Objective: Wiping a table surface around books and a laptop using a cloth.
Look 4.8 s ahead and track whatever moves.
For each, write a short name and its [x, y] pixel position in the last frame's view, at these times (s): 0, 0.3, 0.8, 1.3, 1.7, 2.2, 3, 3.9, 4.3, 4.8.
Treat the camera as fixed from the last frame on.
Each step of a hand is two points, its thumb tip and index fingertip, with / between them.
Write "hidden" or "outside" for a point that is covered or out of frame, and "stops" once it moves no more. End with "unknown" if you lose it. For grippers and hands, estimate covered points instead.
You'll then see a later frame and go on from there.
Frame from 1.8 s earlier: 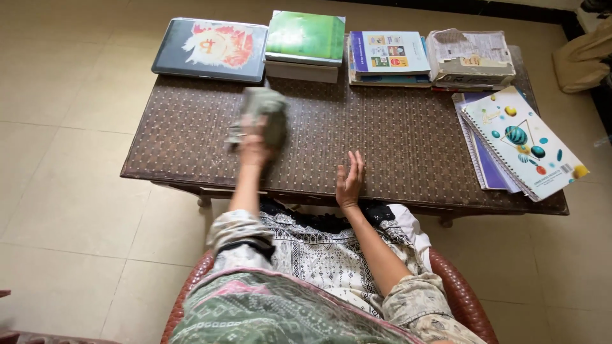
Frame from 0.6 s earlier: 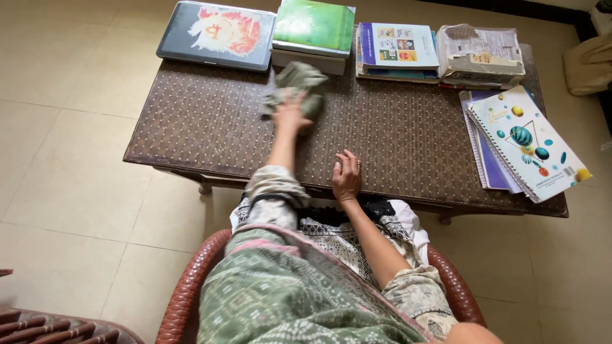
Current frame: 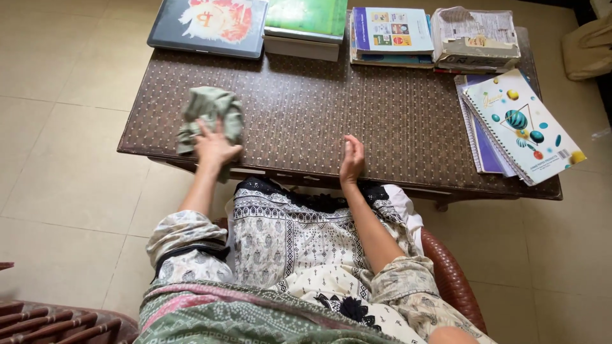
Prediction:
olive green cloth: [210, 122] [337, 139] [297, 111] [180, 129] [327, 123] [269, 136] [353, 142] [316, 129] [370, 119] [328, 123]
left hand: [241, 147]/[215, 113] [343, 181]/[347, 139] [313, 145]/[302, 105] [213, 144]/[182, 120] [329, 164]/[334, 127] [271, 171]/[271, 137] [342, 175]/[358, 147] [302, 149]/[301, 147] [290, 146]/[289, 132] [274, 129]/[251, 114]
right hand: [348, 141]/[346, 136] [399, 135]/[386, 127] [371, 151]/[370, 150] [352, 161]/[365, 148] [380, 155]/[381, 150] [378, 153]/[375, 150] [389, 151]/[392, 144] [291, 143]/[314, 121] [360, 136]/[376, 117] [311, 150]/[325, 119]

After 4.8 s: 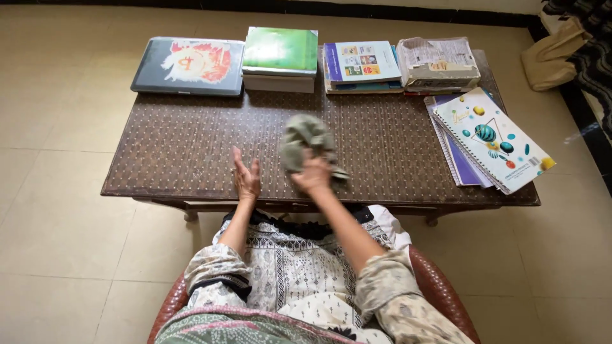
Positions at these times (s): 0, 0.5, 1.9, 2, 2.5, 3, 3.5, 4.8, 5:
olive green cloth: [309, 148] [335, 124] [394, 122] [362, 122] [282, 160] [366, 121] [286, 168] [407, 131] [366, 151]
left hand: [257, 158]/[234, 145] [258, 161]/[251, 155] [258, 158]/[234, 147] [258, 159]/[233, 149] [254, 159]/[232, 151] [255, 158]/[236, 151] [257, 161]/[236, 152] stops
right hand: [295, 175]/[305, 145] [326, 146]/[346, 117] [381, 148]/[394, 131] [358, 149]/[368, 126] [301, 185]/[297, 169] [350, 145]/[364, 127] [302, 198]/[300, 176] [391, 152]/[411, 137] [350, 180]/[367, 163]

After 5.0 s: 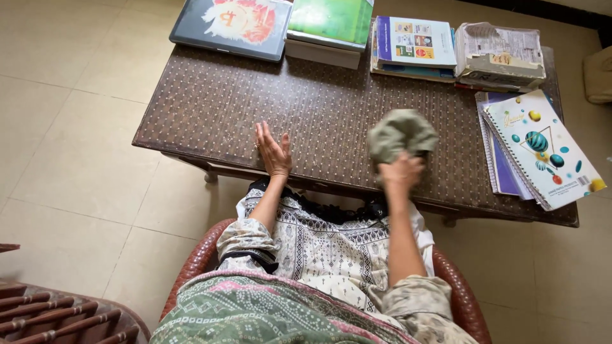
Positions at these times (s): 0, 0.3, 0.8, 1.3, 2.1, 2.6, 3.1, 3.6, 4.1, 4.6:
olive green cloth: [403, 139] [286, 135] [439, 144] [281, 124] [184, 130] [362, 118] [203, 111] [293, 109] [280, 140] [303, 111]
left hand: [286, 133]/[262, 121] [274, 132]/[256, 124] [283, 135]/[271, 125] [305, 139]/[273, 123] [210, 134]/[191, 129] [361, 137]/[374, 117] [221, 128]/[208, 106] [313, 136]/[308, 104] [283, 168]/[289, 143] [317, 139]/[311, 114]
right hand: [380, 166]/[400, 151] [294, 168]/[297, 150] [416, 169]/[438, 153] [291, 165]/[296, 145] [342, 158]/[340, 158] [341, 159]/[346, 155] [346, 162]/[343, 159] [351, 154]/[368, 140] [357, 156]/[370, 142] [357, 154]/[374, 141]

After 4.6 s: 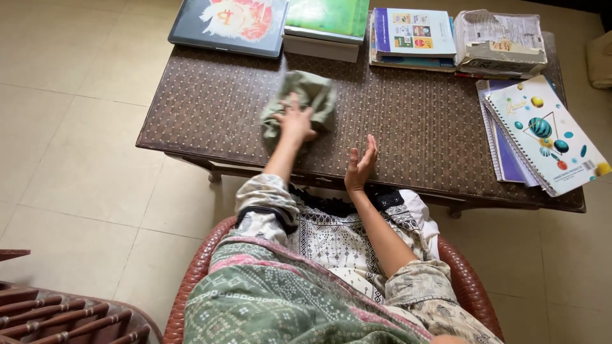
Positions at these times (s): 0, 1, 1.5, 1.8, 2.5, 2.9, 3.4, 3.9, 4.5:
olive green cloth: [300, 107] [336, 124] [207, 125] [213, 119] [313, 113] [268, 116] [364, 139] [427, 135] [348, 142]
left hand: [315, 134]/[308, 110] [334, 149]/[343, 129] [212, 150]/[215, 127] [220, 136]/[220, 121] [309, 126]/[326, 109] [285, 141]/[273, 119] [354, 156]/[364, 137] [346, 167]/[347, 147] [323, 148]/[319, 130]
right hand: [355, 147]/[371, 135] [361, 147]/[374, 135] [363, 148]/[374, 136] [360, 149]/[370, 137] [369, 148]/[384, 138] [350, 147]/[375, 130] [336, 160]/[360, 125] [417, 143]/[419, 122] [342, 161]/[338, 136]

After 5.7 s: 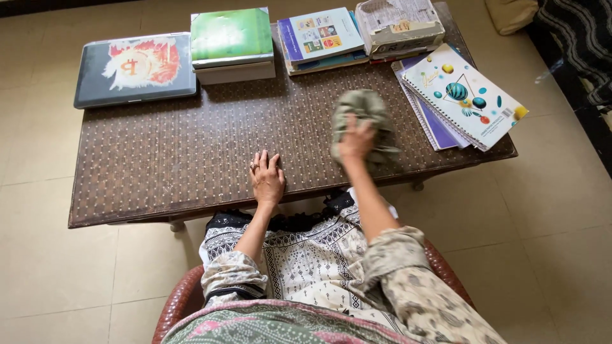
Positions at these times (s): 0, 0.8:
olive green cloth: [363, 124] [358, 92]
right hand: [353, 114]/[371, 113] [345, 83]/[364, 82]

